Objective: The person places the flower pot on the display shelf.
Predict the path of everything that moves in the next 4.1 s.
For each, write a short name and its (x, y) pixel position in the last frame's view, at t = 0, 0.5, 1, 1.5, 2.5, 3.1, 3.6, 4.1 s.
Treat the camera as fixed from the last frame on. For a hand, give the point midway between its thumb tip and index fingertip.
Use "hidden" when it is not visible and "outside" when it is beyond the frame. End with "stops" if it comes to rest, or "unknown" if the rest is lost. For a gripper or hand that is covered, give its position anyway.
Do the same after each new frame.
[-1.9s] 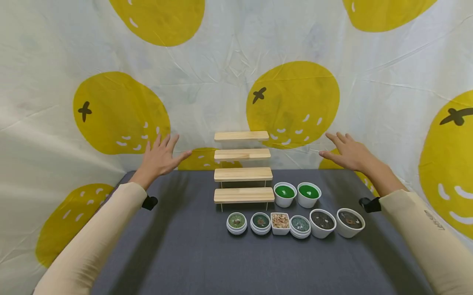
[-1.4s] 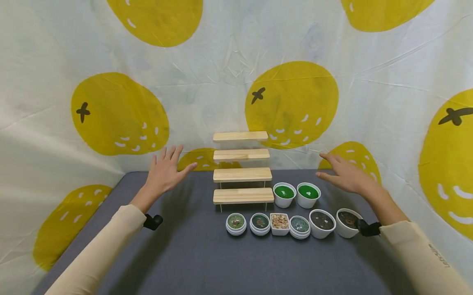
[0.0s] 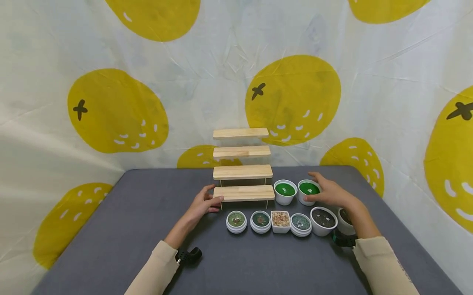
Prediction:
white pot with green filling: (308, 192) (309, 192) (309, 192) (310, 188) (308, 177) (299, 163) (285, 156) (272, 153)
right hand: (311, 185) (311, 187) (312, 190) (313, 186) (312, 174) (302, 159) (289, 153) (275, 149)

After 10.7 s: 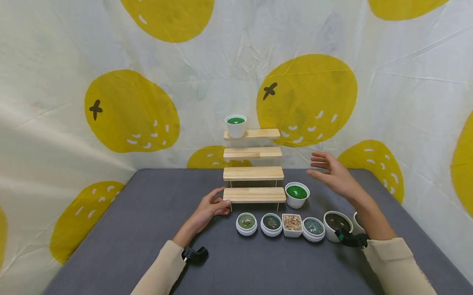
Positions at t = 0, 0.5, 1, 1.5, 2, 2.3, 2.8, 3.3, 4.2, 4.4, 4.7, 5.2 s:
right hand: (316, 161) (327, 160) (334, 160) (334, 161) (326, 168) (325, 169) (319, 175) (317, 178) (316, 179) (317, 179) (314, 182) (312, 183)

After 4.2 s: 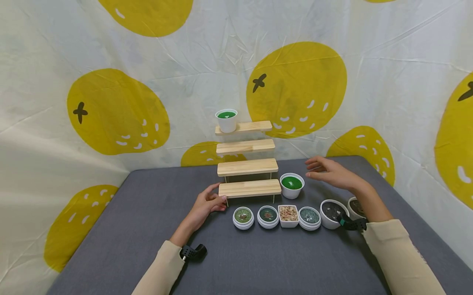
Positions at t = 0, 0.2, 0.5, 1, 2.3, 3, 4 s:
white pot with green filling: (292, 186) (292, 186) (292, 186) (292, 186) (291, 185) (294, 182) (275, 123)
right hand: (310, 170) (311, 170) (308, 173) (306, 174) (294, 180) (297, 177) (277, 118)

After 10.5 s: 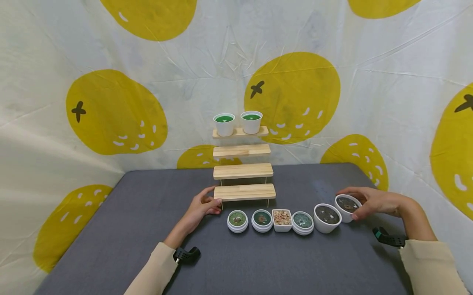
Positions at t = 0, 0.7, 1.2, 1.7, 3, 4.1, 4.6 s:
white pot with dark brown soil: (347, 207) (347, 209) (345, 205) (344, 205) (341, 199) (337, 196) (334, 199)
right hand: (351, 204) (351, 206) (349, 203) (347, 203) (344, 198) (341, 196) (338, 198)

